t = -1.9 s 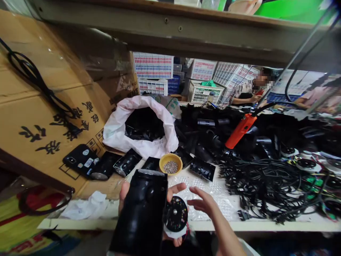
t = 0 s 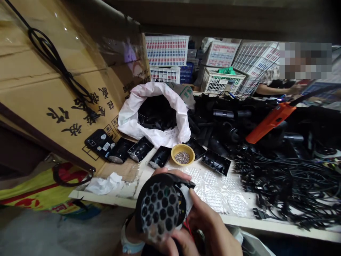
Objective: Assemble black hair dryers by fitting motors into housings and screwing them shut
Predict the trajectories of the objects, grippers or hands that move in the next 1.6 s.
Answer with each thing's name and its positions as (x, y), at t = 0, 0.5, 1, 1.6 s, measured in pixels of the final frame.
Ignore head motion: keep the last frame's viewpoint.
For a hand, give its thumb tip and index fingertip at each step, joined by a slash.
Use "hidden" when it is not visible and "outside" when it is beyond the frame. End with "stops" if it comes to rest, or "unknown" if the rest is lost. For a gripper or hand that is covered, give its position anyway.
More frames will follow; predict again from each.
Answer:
black housing half with honeycomb grille: (160, 208) (168, 183) (168, 174) (179, 189)
round motor with red wires and circuit board: (181, 191) (173, 191) (170, 176) (179, 191)
left hand: (171, 250)/(165, 169) (172, 200)/(175, 178) (161, 171)/(152, 155) (176, 179)/(167, 163)

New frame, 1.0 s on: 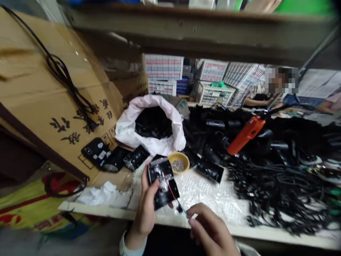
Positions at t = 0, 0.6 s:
black housing half with honeycomb grille: (163, 182) (173, 198)
round motor with red wires and circuit board: (164, 185) (172, 199)
left hand: (156, 179)/(147, 164) (170, 188)/(162, 172)
right hand: (191, 221)/(186, 223) (187, 212)/(184, 220)

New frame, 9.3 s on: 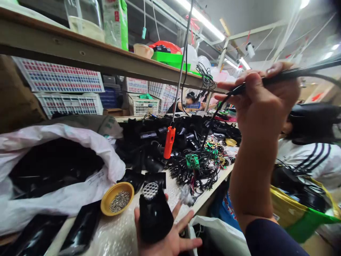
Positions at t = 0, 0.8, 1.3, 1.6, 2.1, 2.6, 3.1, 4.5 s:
black housing half with honeycomb grille: (155, 213) (74, 244) outside outside outside outside outside outside
round motor with circuit board and black power cord: (186, 195) (124, 215) outside outside outside (123, 253) (133, 243) outside
left hand: (138, 206)/(170, 195) (24, 253)/(94, 194) outside/(47, 230) unknown

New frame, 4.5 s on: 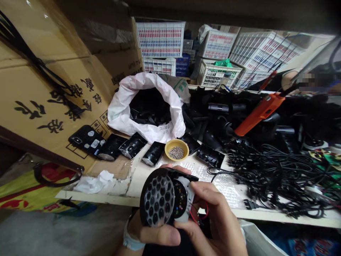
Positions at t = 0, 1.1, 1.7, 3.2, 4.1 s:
black housing half with honeycomb grille: (163, 197) (168, 172) (173, 183) (161, 175) (158, 174)
round motor with circuit board and black power cord: (182, 199) (168, 176) (173, 185) (163, 178) (162, 177)
left hand: (175, 239)/(175, 163) (159, 167)/(156, 151) (165, 178)/(161, 157) (166, 186)/(145, 156) (167, 192)/(137, 160)
right hand: (183, 216)/(190, 188) (188, 207)/(186, 214) (194, 202)/(178, 204) (198, 193)/(198, 209) (181, 189)/(176, 190)

